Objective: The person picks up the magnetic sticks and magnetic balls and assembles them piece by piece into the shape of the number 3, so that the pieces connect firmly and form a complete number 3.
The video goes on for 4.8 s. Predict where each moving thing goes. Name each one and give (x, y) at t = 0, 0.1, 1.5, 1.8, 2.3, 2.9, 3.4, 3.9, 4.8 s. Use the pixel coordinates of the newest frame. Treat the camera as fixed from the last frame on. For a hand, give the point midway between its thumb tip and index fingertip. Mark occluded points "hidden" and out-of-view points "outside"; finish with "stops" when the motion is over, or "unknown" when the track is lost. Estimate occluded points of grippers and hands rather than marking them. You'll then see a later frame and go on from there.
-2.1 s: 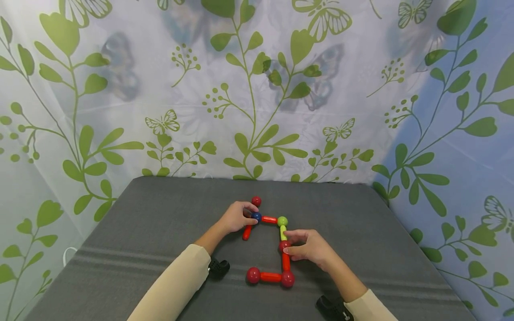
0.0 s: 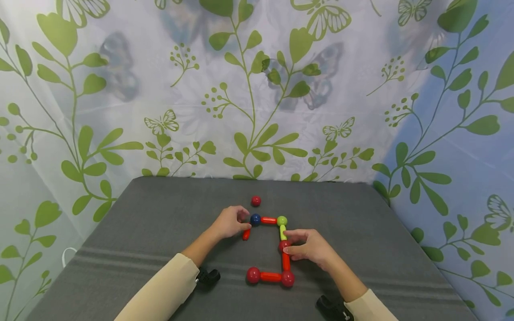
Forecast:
red magnetic stick: (247, 234) (247, 234) (248, 233) (248, 235) (249, 240) (255, 241) (262, 240) (267, 240) (273, 245)
left hand: (254, 222) (253, 223) (251, 235) (252, 238) (253, 241) (260, 243) (268, 243) (272, 243) (277, 246)

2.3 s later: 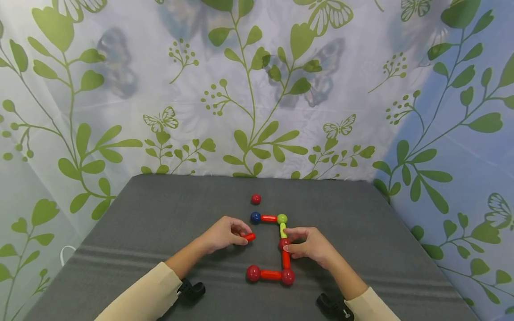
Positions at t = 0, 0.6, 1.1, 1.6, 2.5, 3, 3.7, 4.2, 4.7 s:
red magnetic stick: (249, 238) (255, 239) (262, 238) (267, 239) (273, 243) stops
left hand: (253, 240) (260, 241) (268, 241) (272, 242) (277, 244) (276, 246) (266, 231) (258, 209) (258, 198)

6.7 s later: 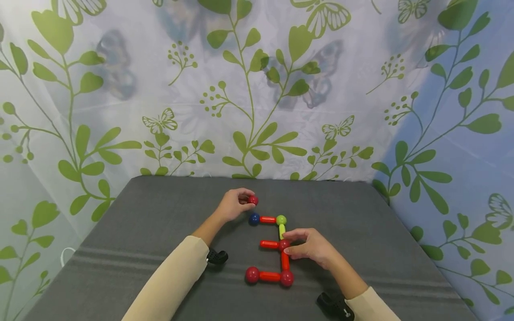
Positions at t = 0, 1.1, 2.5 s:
red magnetic ball: (253, 201) (253, 227) (254, 242)
left hand: (258, 202) (257, 229) (258, 245)

